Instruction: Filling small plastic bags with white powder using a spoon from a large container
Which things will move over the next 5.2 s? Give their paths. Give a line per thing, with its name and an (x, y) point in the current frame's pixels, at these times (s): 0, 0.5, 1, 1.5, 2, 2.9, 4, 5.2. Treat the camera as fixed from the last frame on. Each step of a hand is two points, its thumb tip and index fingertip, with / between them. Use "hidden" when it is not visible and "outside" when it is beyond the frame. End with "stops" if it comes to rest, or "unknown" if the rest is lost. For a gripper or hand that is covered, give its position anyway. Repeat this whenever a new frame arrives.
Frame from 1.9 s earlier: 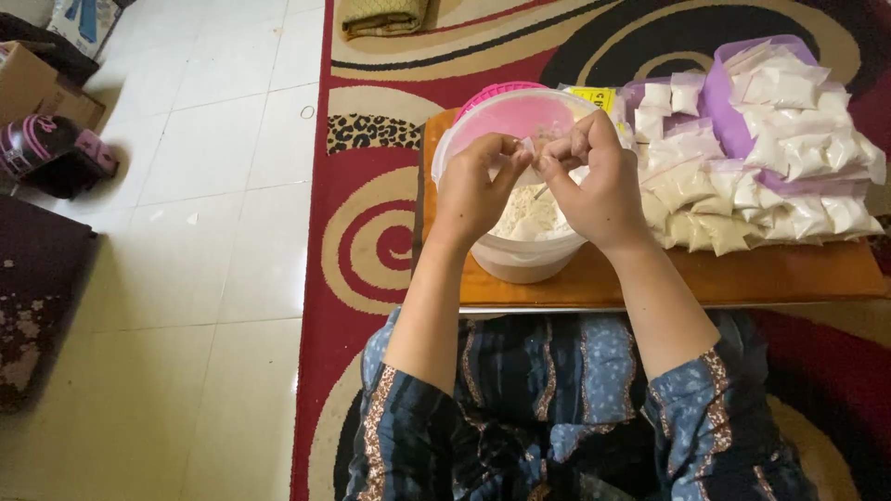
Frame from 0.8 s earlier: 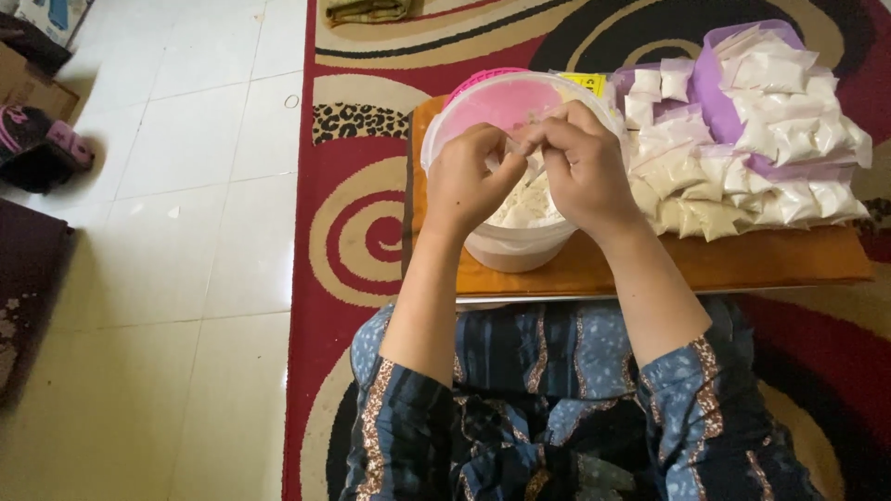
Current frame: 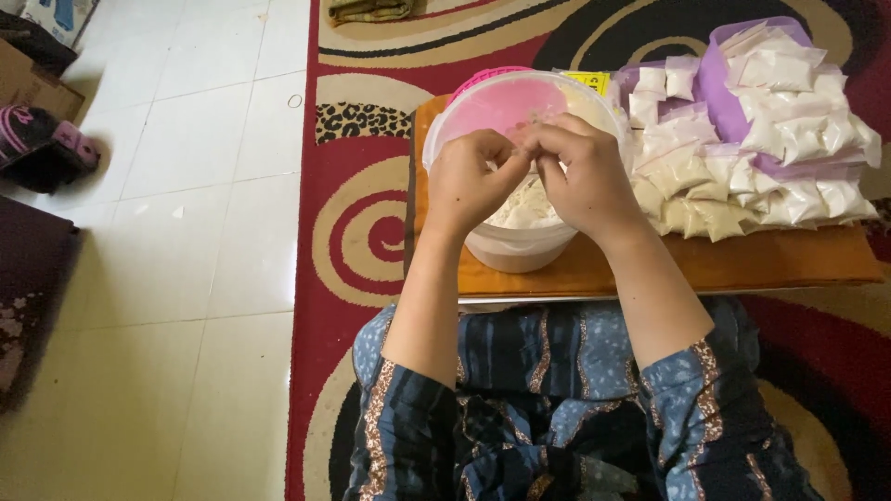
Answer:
small clear plastic zip bag: (523, 136) (530, 130) (526, 123) (541, 136) (521, 140) (527, 136) (489, 110) (498, 123)
long metal spoon: (535, 178) (535, 178) (535, 178) hidden hidden hidden (523, 120) (572, 101)
left hand: (519, 157)/(500, 182) (519, 138)/(515, 146) (462, 146)/(476, 103) (559, 174)/(530, 90) (550, 165)/(517, 126) (552, 162)/(521, 132) (509, 112)/(488, 111) (536, 134)/(495, 126)
right hand: (532, 146)/(521, 167) (530, 151)/(530, 151) (568, 125)/(564, 139) (550, 141)/(544, 163) (522, 139)/(518, 172) (535, 151)/(520, 161) (531, 98)/(539, 97) (621, 64)/(618, 60)

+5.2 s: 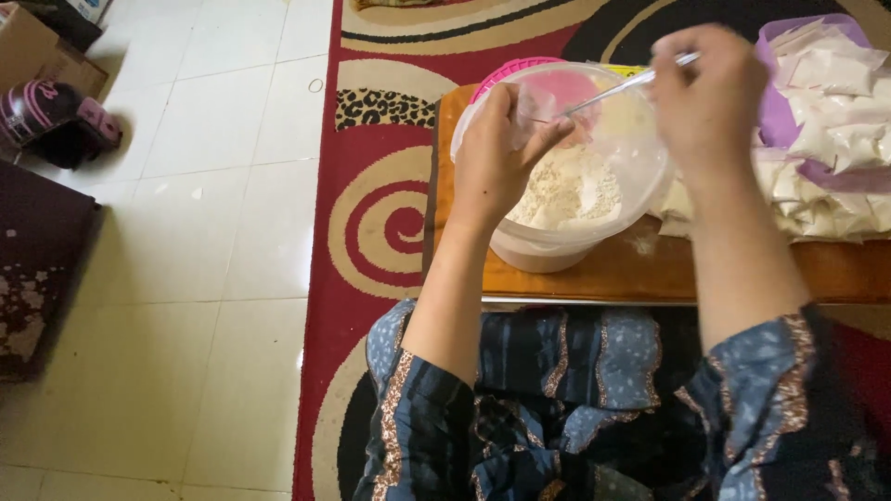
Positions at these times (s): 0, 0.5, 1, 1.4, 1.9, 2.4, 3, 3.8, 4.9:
small clear plastic zip bag: (532, 111) (553, 127) (543, 128) (545, 116) (545, 115) (546, 117) (541, 112) (562, 129) (534, 110)
long metal spoon: (620, 88) (694, 52) (611, 100) (666, 50) (597, 114) (584, 121) (629, 89) (676, 81) (577, 129)
left hand: (573, 123)/(528, 114) (581, 154)/(536, 124) (580, 144)/(538, 125) (572, 133)/(529, 109) (577, 131)/(530, 103) (581, 129)/(539, 114) (580, 127)/(536, 117) (585, 167)/(546, 133) (569, 117)/(536, 121)
right hand: (664, 53)/(662, 49) outside (655, 73)/(653, 74) (765, 17)/(766, 13) (611, 91)/(618, 94) (594, 112)/(594, 102) (684, 56)/(682, 46) (766, 27)/(764, 6) (594, 110)/(601, 118)

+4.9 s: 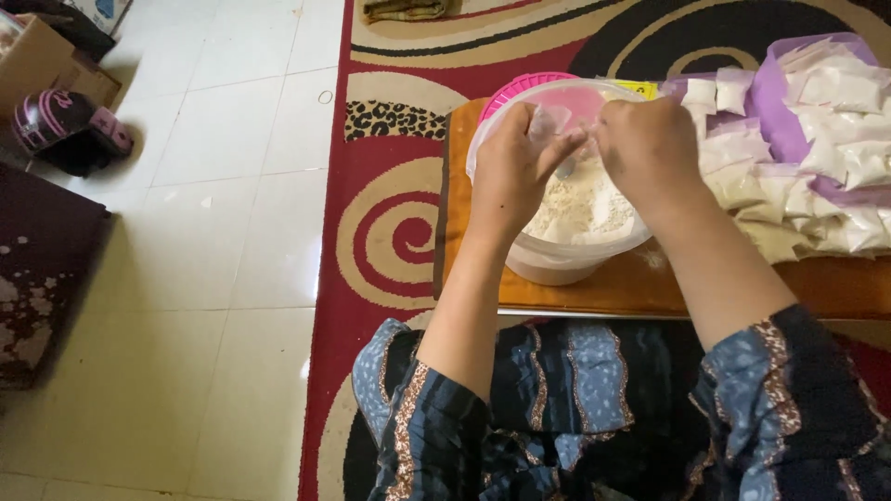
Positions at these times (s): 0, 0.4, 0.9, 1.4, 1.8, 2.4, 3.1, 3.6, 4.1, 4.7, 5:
small clear plastic zip bag: (547, 125) (548, 121) (545, 121) (575, 144) (578, 148) (571, 139) (549, 117) (552, 119) (548, 118) (568, 133) (580, 146)
long metal spoon: (588, 143) (592, 129) (593, 129) (695, 83) (705, 89) (634, 120) (598, 137) (599, 132) (593, 127) (675, 80) (717, 75)
left hand: (582, 133)/(548, 136) (586, 135)/(548, 116) (577, 129)/(548, 121) (599, 173)/(558, 142) (599, 183)/(563, 143) (600, 157)/(561, 138) (580, 129)/(544, 115) (585, 132)/(552, 124) (584, 128)/(544, 134) (599, 158)/(549, 133) (599, 178)/(560, 152)
right hand: (605, 125)/(611, 132) (604, 123)/(606, 123) (613, 114)/(612, 111) (780, 47)/(774, 32) (806, 30)/(804, 7) (697, 104)/(706, 103) (613, 118)/(623, 114) (615, 120)/(627, 128) (609, 114)/(610, 115) (753, 40)/(753, 34) (826, 19)/(819, 22)

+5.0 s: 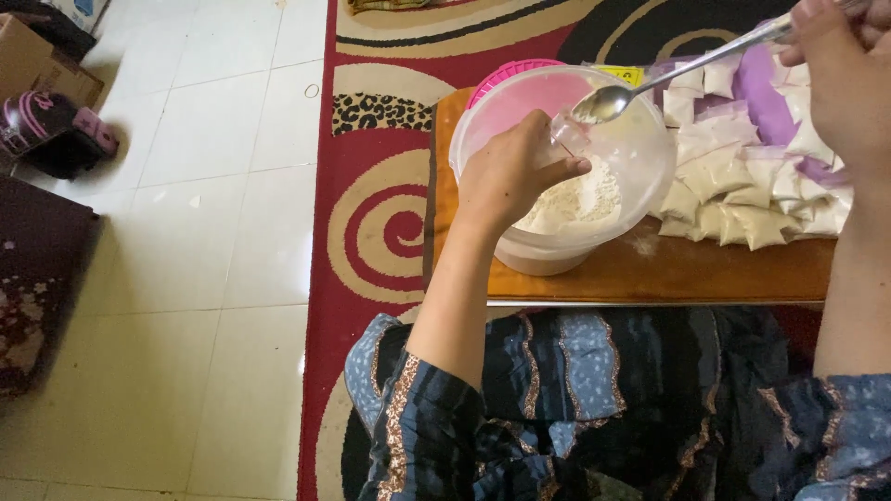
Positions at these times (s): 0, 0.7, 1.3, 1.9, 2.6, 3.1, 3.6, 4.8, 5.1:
small clear plastic zip bag: (565, 136) (545, 121) (535, 110) (536, 113) (541, 118) (562, 133) (552, 127) (523, 106) (525, 105)
long metal spoon: (703, 60) (657, 64) (579, 150) (591, 127) (633, 91) (703, 64) (617, 118) (580, 120) (581, 112)
left hand: (585, 169)/(546, 143) (575, 135)/(536, 127) (569, 122)/(528, 120) (573, 123)/(526, 131) (580, 134)/(530, 123) (585, 165)/(544, 136) (585, 140)/(548, 124) (562, 118)/(527, 108) (565, 117)/(531, 111)
right hand: outside/(805, 3) (744, 43)/(742, 52) (614, 117)/(617, 125) (612, 109)/(615, 107) (691, 58)/(688, 46) (815, 11)/(809, 21) (672, 93)/(681, 98) (603, 104)/(602, 96) (612, 90)/(606, 92)

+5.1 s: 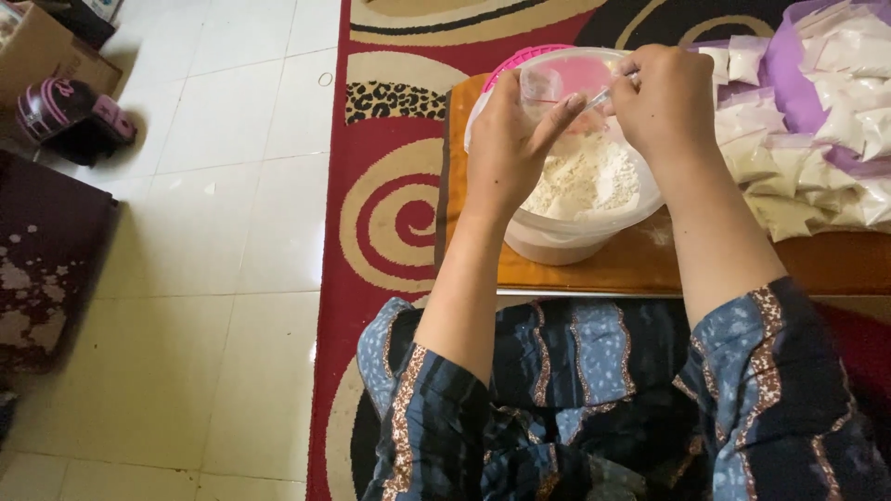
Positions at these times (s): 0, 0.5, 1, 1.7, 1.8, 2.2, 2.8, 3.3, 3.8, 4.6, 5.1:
small clear plastic zip bag: (539, 89) (538, 87) (540, 90) (551, 105) (556, 109) (569, 121) (560, 120) (534, 102) stops
long metal spoon: (596, 99) (597, 102) (597, 95) (626, 77) (641, 74) (709, 43) (624, 98) (623, 98) (586, 123) (595, 106) (597, 108)
left hand: (580, 101)/(545, 96) (577, 98)/(545, 100) (580, 98)/(543, 92) (591, 113)/(545, 119) (596, 120)/(547, 123) (597, 145)/(544, 126) (597, 139)/(554, 126) (563, 98)/(554, 104) (579, 106)/(540, 103) (579, 107)/(539, 117) (580, 107)/(540, 120)
right hand: (628, 75)/(622, 77) (624, 79)/(619, 78) (632, 64)/(624, 71) (674, 46)/(671, 36) (706, 37)/(704, 25) outside (650, 77)/(666, 74) (670, 51)/(672, 39) (597, 111)/(602, 114) (619, 89)/(618, 89) (621, 92)/(618, 92)

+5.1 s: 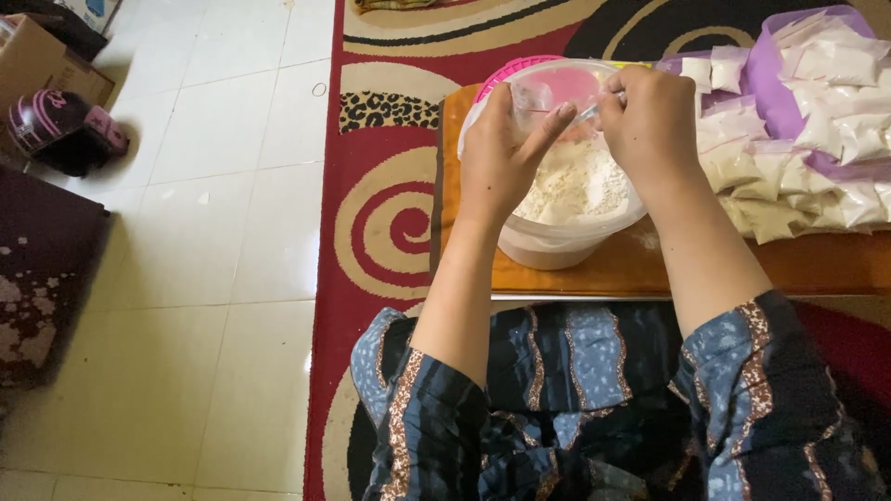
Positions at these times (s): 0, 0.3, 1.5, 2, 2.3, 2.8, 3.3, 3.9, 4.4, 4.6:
small clear plastic zip bag: (530, 103) (529, 105) (557, 115) (538, 105) (539, 106) (538, 105) (538, 107) (540, 105) (562, 124) (563, 126)
long metal spoon: (588, 111) (587, 108) (623, 95) (595, 119) (577, 120) (585, 113) (590, 110) (591, 103) (704, 43) (688, 59)
left hand: (570, 109)/(531, 123) (570, 108)/(533, 123) (586, 135)/(546, 123) (570, 117)/(533, 121) (578, 120)/(534, 113) (576, 118)/(537, 118) (576, 117)/(536, 123) (578, 115)/(538, 124) (584, 152)/(543, 136) (583, 154)/(547, 133)
right hand: (610, 95)/(608, 95) (614, 88)/(612, 90) (692, 79)/(691, 77) (617, 96)/(613, 92) (588, 114)/(590, 116) (602, 98)/(603, 97) (604, 94)/(603, 95) (617, 84)/(618, 80) outside outside

